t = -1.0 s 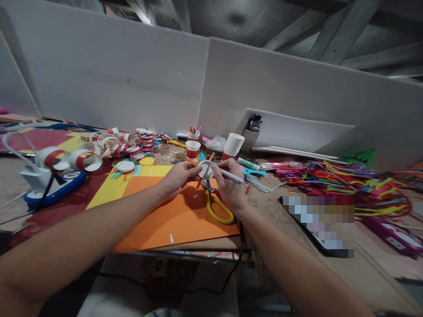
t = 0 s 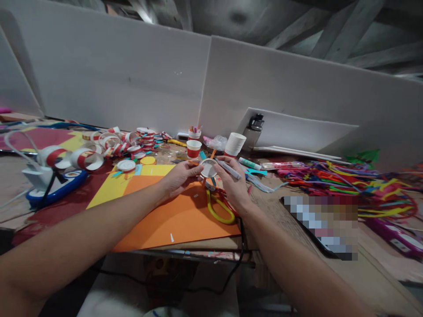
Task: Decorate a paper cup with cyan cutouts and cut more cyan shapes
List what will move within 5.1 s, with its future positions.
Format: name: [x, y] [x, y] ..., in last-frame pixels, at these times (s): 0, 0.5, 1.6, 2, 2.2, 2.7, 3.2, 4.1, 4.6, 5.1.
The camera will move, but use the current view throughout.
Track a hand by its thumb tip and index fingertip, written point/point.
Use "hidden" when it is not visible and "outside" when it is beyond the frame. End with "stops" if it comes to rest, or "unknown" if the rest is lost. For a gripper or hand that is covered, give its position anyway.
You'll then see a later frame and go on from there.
white pen: [229, 169] [226, 171] [228, 174] [228, 173] [228, 174] [228, 174] [228, 175] [230, 173] [241, 171] [231, 168]
left hand: [205, 165]/[209, 166] [200, 164]/[201, 169] [202, 164]/[200, 168] [202, 164]/[201, 168] [202, 165]/[200, 169] [202, 165]/[200, 168] [202, 165]/[199, 169] [202, 165]/[198, 169] [201, 163]/[198, 168] [202, 164]/[204, 166]
right hand: [216, 164]/[217, 160] [213, 167]/[213, 162] [213, 166]/[214, 169] [213, 166]/[215, 169] [213, 166]/[215, 170] [214, 167]/[216, 171] [213, 167]/[217, 172] [215, 165]/[218, 170] [228, 158]/[226, 159] [215, 165]/[217, 161]

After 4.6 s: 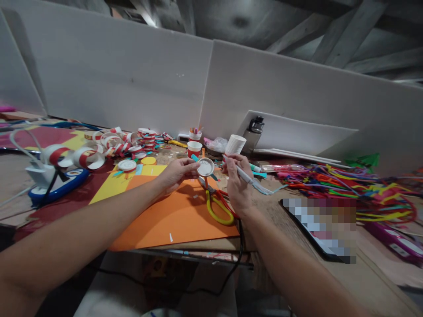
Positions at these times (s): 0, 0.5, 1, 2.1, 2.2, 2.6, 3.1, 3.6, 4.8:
white pen: [241, 172] [231, 169] [226, 171] [226, 175] [226, 175] [226, 175] [226, 175] [227, 175] [229, 169]
right hand: [228, 159]/[226, 160] [215, 166]/[216, 161] [215, 166]/[216, 161] [212, 167]/[214, 169] [212, 167]/[213, 169] [212, 168]/[213, 171] [213, 168]/[215, 172] [214, 167]/[216, 171] [214, 166]/[218, 159]

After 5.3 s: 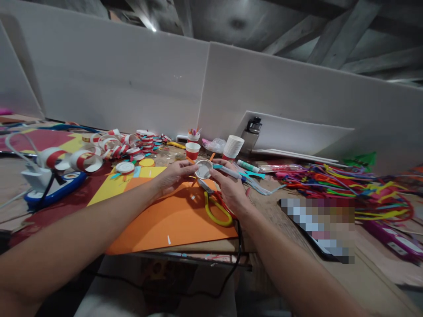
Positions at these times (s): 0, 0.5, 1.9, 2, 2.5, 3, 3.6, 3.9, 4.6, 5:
right hand: [211, 169]/[213, 162] [219, 164]/[217, 163] [210, 168]/[212, 171] [211, 168]/[212, 171] [211, 168]/[213, 172] [211, 168]/[213, 172] [217, 164]/[216, 166] [222, 161]/[223, 157] [212, 167]/[217, 161] [209, 169]/[213, 163]

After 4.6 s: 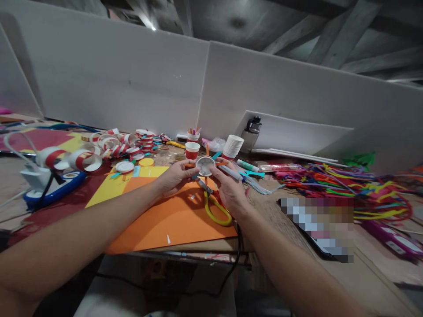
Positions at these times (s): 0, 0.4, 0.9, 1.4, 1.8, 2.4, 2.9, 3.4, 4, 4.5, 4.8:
white pen: [229, 171] [227, 173] [227, 175] [223, 176] [222, 176] [222, 177] [221, 177] [222, 177] stops
right hand: [212, 167]/[217, 161] [209, 169]/[213, 163] [215, 165]/[215, 164] [209, 168]/[212, 169] stops

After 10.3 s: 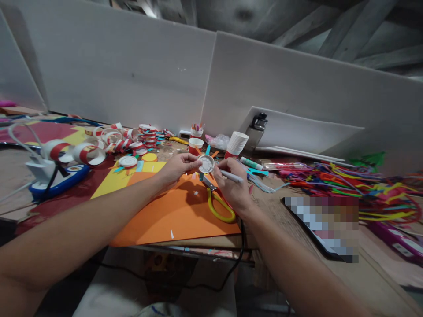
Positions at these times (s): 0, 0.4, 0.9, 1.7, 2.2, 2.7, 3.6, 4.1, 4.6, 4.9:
white paper cup base with cyan and orange strips: [206, 164] [205, 164] [206, 164] [205, 163] [204, 163] [202, 180] [210, 160] [209, 163] [204, 162] [205, 162]
white pen: [229, 174] [229, 175] [229, 175] [228, 175] [240, 170] [225, 172] stops
left hand: [203, 162]/[200, 164] [203, 162]/[200, 165] [203, 161]/[201, 164] [203, 162]/[201, 164] [201, 158]/[202, 162] [204, 170]/[206, 172] [205, 163]/[206, 164] [205, 164]/[207, 165] [201, 160]/[200, 164] [203, 161]/[202, 164]
right hand: [215, 168]/[218, 173] [215, 168]/[218, 172] [214, 167]/[215, 171] [213, 169]/[216, 173] [228, 157]/[224, 156] [210, 169]/[210, 164] [215, 163]/[219, 162] [216, 162]/[220, 161] unknown

